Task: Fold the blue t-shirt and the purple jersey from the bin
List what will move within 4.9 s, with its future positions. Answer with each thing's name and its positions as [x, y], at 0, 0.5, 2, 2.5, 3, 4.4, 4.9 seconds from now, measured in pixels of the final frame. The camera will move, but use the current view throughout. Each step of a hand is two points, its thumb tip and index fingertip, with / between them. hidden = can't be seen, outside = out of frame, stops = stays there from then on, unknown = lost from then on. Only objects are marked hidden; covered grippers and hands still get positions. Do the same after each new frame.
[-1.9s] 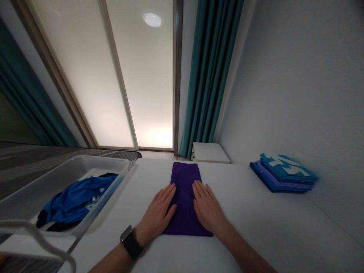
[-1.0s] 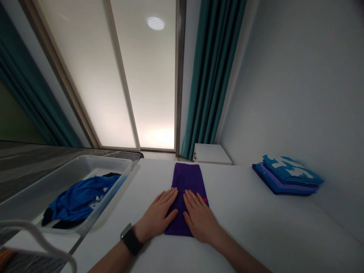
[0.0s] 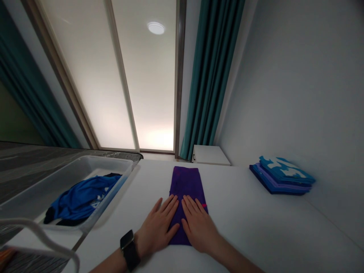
left hand: [179, 225]/[182, 202] [173, 226]/[180, 205] [174, 203]/[178, 190] [174, 203]/[177, 190] unknown
right hand: [182, 219]/[181, 200] [184, 226]/[182, 204] [186, 175]/[186, 175] [192, 173]/[190, 173] [182, 185]/[184, 176] [193, 204]/[185, 196] [198, 201]/[192, 194]

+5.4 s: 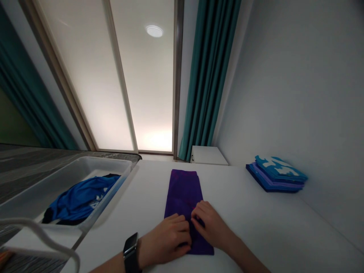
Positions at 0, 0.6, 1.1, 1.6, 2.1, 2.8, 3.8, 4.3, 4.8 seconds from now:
left hand: [190, 248]/[189, 247] [191, 253]/[193, 256] [195, 263]/[193, 253] [189, 245]/[194, 245] [179, 247]/[181, 246] [158, 226]/[171, 212] [169, 217]/[171, 209] [174, 181]/[173, 188] [172, 185]/[174, 188]
right hand: [195, 218]/[194, 221] [206, 257]/[204, 255] [206, 248]/[204, 250] [198, 252]/[195, 241] [192, 248]/[190, 243] [189, 225]/[189, 226] [186, 189]/[189, 192] [187, 188]/[188, 191] [195, 183]/[196, 187]

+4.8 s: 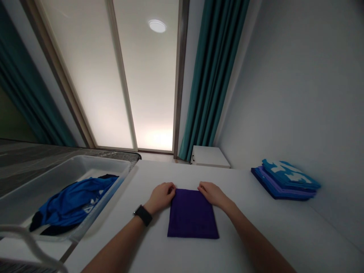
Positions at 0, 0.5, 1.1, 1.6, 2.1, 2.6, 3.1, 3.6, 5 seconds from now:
left hand: [174, 189]/[175, 192] [177, 187]/[175, 193] [174, 185]/[172, 190] [173, 184]/[171, 189] [177, 186]/[176, 189] [176, 185]/[174, 192] [175, 186]/[172, 192] [192, 198]/[192, 187] unknown
right hand: [199, 187]/[199, 192] [198, 187]/[199, 191] [196, 186]/[198, 190] [196, 185]/[199, 190] [200, 185]/[199, 188] [198, 184]/[196, 186] [202, 183]/[198, 185] [206, 183]/[201, 184] [186, 212]/[185, 214]

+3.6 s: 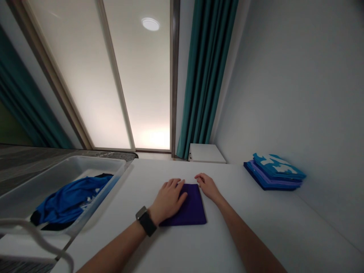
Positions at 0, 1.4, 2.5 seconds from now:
purple jersey: [183, 204] hidden [163, 192]
right hand: [199, 179]/[195, 179] [179, 205]/[178, 207] [188, 193]/[181, 185]

